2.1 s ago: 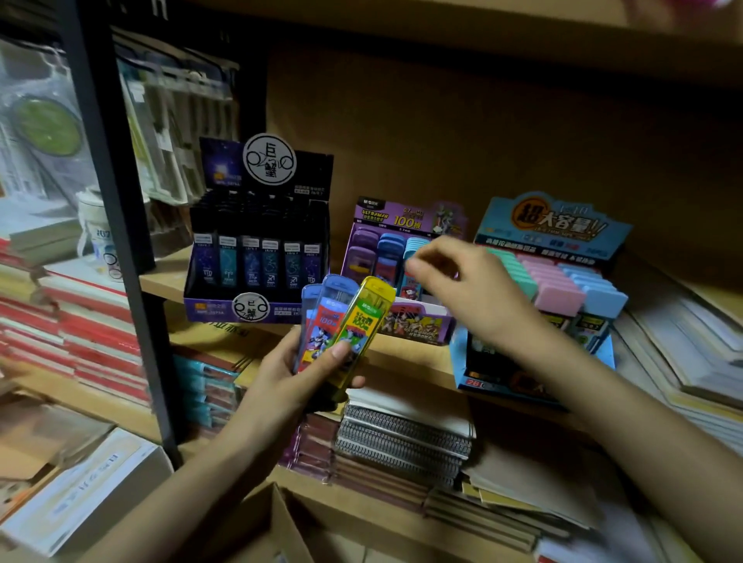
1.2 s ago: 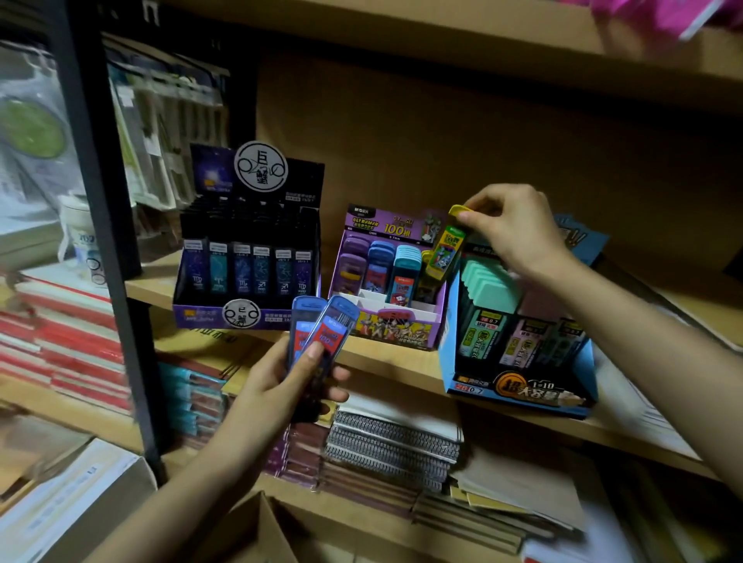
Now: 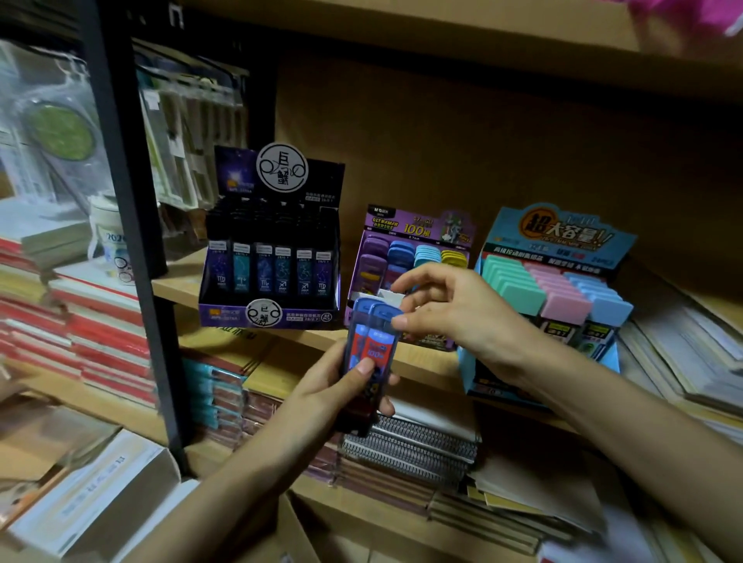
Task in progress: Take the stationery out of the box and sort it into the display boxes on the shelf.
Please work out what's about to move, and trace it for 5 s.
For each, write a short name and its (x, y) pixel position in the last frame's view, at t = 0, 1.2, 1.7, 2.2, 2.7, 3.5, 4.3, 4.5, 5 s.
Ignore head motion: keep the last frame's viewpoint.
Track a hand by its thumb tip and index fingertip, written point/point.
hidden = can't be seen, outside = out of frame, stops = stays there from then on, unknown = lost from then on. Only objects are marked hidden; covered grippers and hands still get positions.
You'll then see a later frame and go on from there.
pair of blue pencil lead cases: (368, 360) (413, 244) (408, 244) (399, 263) stops
left hand: (374, 363)/(390, 346) (371, 315)/(372, 290) (359, 323)/(369, 297) (356, 325)/(370, 295) (351, 320)/(369, 295) (294, 406)/(302, 389) outside outside outside
right hand: (390, 325)/(389, 297) (421, 213)/(423, 215) (412, 212)/(413, 213) (395, 238)/(396, 228) (398, 239)/(399, 231) (372, 324)/(376, 314) outside outside outside

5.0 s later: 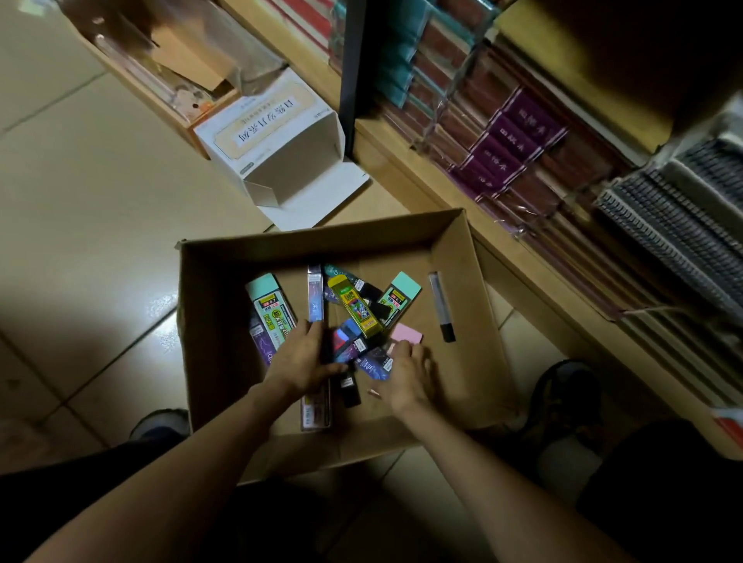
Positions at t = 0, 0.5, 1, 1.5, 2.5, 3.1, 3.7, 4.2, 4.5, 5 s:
blue pencil lead case with red label: (339, 338) (324, 349) (337, 327) (388, 350) (661, 66) hidden hidden hidden hidden hidden
blue lead tube with black cap: (371, 368) hidden hidden hidden outside hidden hidden hidden hidden hidden
dark red lead tube with black cap: hidden (392, 362) (417, 354) (435, 345) outside hidden hidden hidden hidden hidden
left hand: (348, 362)/(328, 327) (332, 364)/(321, 344) (359, 329)/(355, 326) (418, 345)/(421, 362) outside/(686, 89) unknown
right hand: (370, 381)/(395, 346) (389, 383)/(399, 361) (433, 362)/(426, 341) (443, 366)/(430, 329) unknown

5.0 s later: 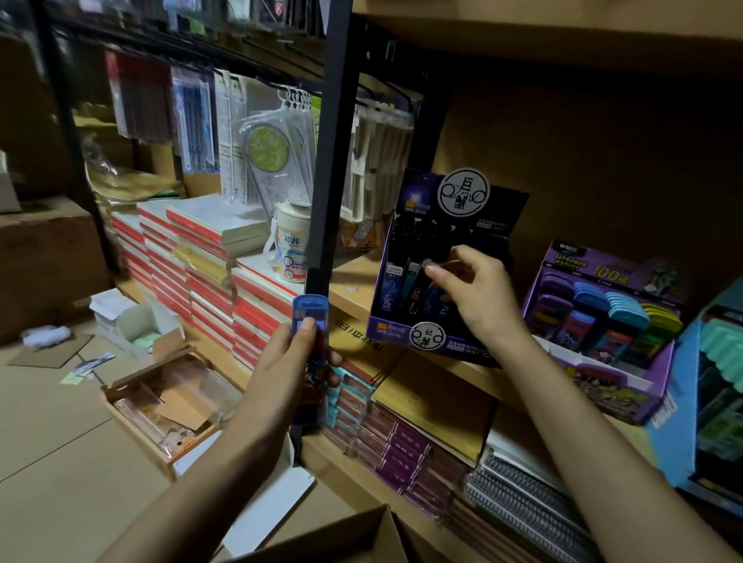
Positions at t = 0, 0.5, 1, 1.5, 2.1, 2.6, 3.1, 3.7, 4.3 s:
blue pencil lead case with red label: (310, 345) (324, 347) (365, 353) (346, 345) (343, 351) (359, 353) (526, 385) (613, 311) (578, 323)
blue-pink lead tube with black cap: (317, 289) (334, 292) (390, 328) (458, 280) (442, 286) (430, 295) stops
left hand: (307, 315)/(325, 326) (324, 323)/(342, 327) (363, 329)/(385, 322) (344, 319)/(358, 324) (340, 329)/(352, 332) (358, 333)/(369, 334) (517, 387)/(515, 371) (531, 350)/(499, 317) (524, 350)/(495, 318)
right hand: (427, 264)/(426, 263) (412, 275)/(422, 296) (396, 295)/(385, 306) (483, 245)/(473, 248) (455, 253)/(444, 257) (445, 269)/(459, 303) (549, 350)/(550, 347) (642, 275)/(636, 264) (596, 302)/(597, 285)

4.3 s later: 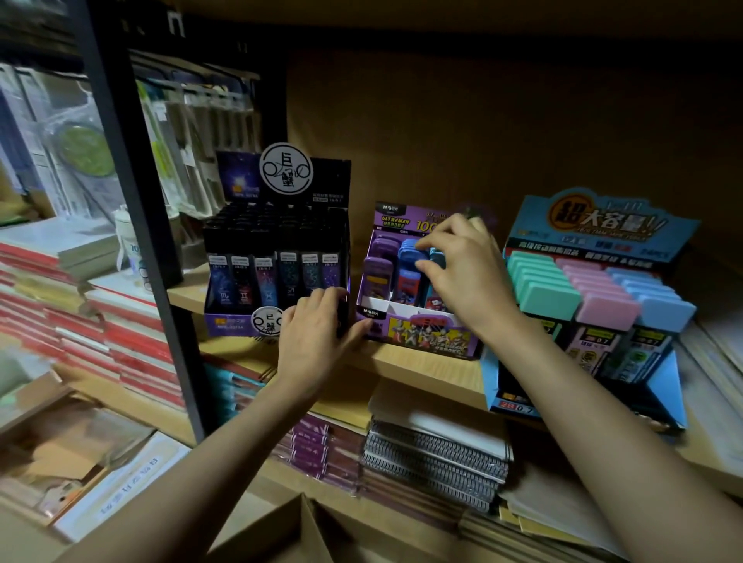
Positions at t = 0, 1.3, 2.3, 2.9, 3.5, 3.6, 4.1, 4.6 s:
purple-pink lead tube with black cap: hidden outside outside outside outside outside outside (280, 549)
dark red lead tube with black cap: hidden outside outside outside outside outside outside (226, 506)
left hand: (369, 314)/(344, 289) outside outside outside outside outside outside outside/(232, 545)
right hand: (418, 256)/(420, 239) outside outside outside outside outside outside outside/(275, 539)

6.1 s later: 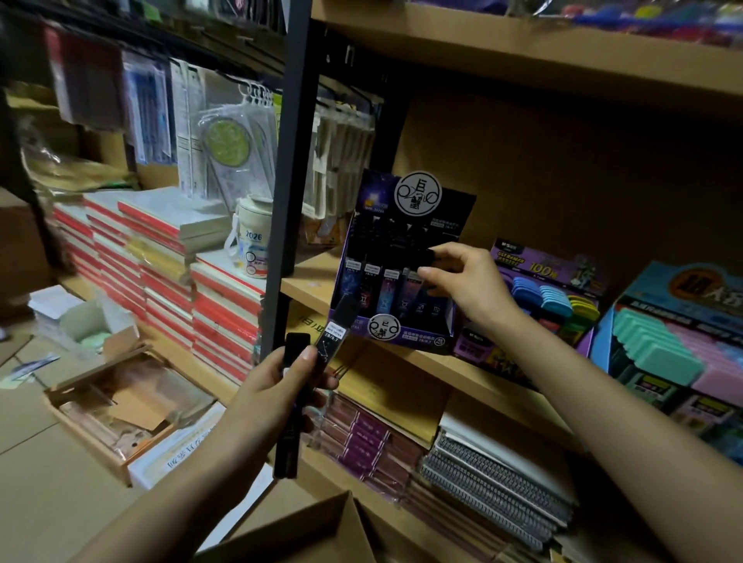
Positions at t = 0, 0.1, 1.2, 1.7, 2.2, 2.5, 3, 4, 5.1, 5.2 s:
dark red lead tube with black cap: (332, 337) (333, 337) (441, 274) (430, 294) stops
gray-purple lead tube with black cap: (291, 403) (291, 403) (304, 391) (299, 391) (336, 380) (366, 382) (468, 281) (446, 304) stops
left hand: (310, 348)/(326, 352) (311, 349)/(327, 353) (330, 339)/(329, 343) (312, 337)/(322, 357) (347, 354)/(358, 348) (385, 353)/(397, 341) (353, 327)/(324, 281) (325, 345)/(325, 309) outside outside
right hand: (417, 269)/(416, 257) (412, 270)/(417, 262) (447, 255)/(448, 246) (432, 275)/(431, 267) (432, 269)/(440, 292) (388, 327)/(382, 319) (494, 252)/(491, 240) (473, 267)/(469, 247) outside outside

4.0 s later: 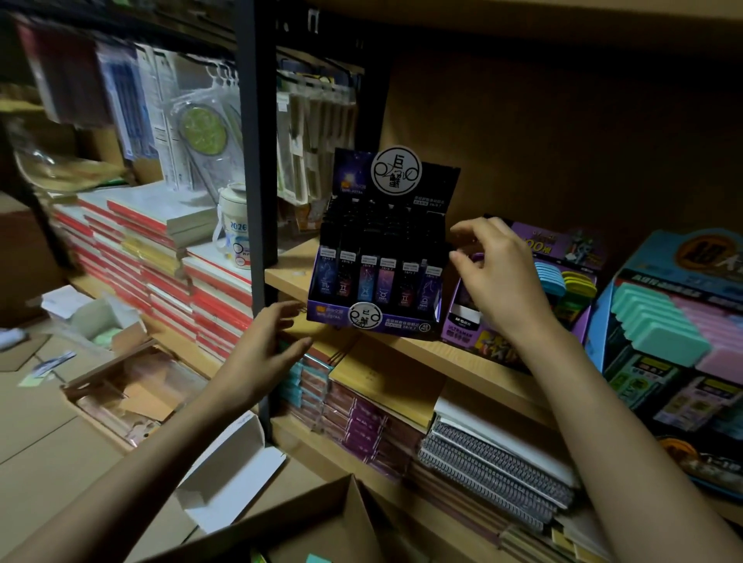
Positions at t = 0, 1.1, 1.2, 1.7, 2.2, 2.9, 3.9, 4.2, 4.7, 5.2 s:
wide pink pencil lead case: hidden outside outside outside outside outside (715, 395) (733, 384) outside outside
wide pink pencil lead case: hidden outside outside outside outside (496, 413) (710, 365) outside outside (734, 416)
left hand: (305, 337)/(304, 300) outside outside outside outside/(285, 548) (508, 403)/(524, 377) (724, 365)/(733, 338) outside (633, 432)/(582, 359) (607, 428)/(596, 394)
right hand: (453, 248)/(449, 226) outside outside outside outside/(357, 546) outside outside outside outside outside

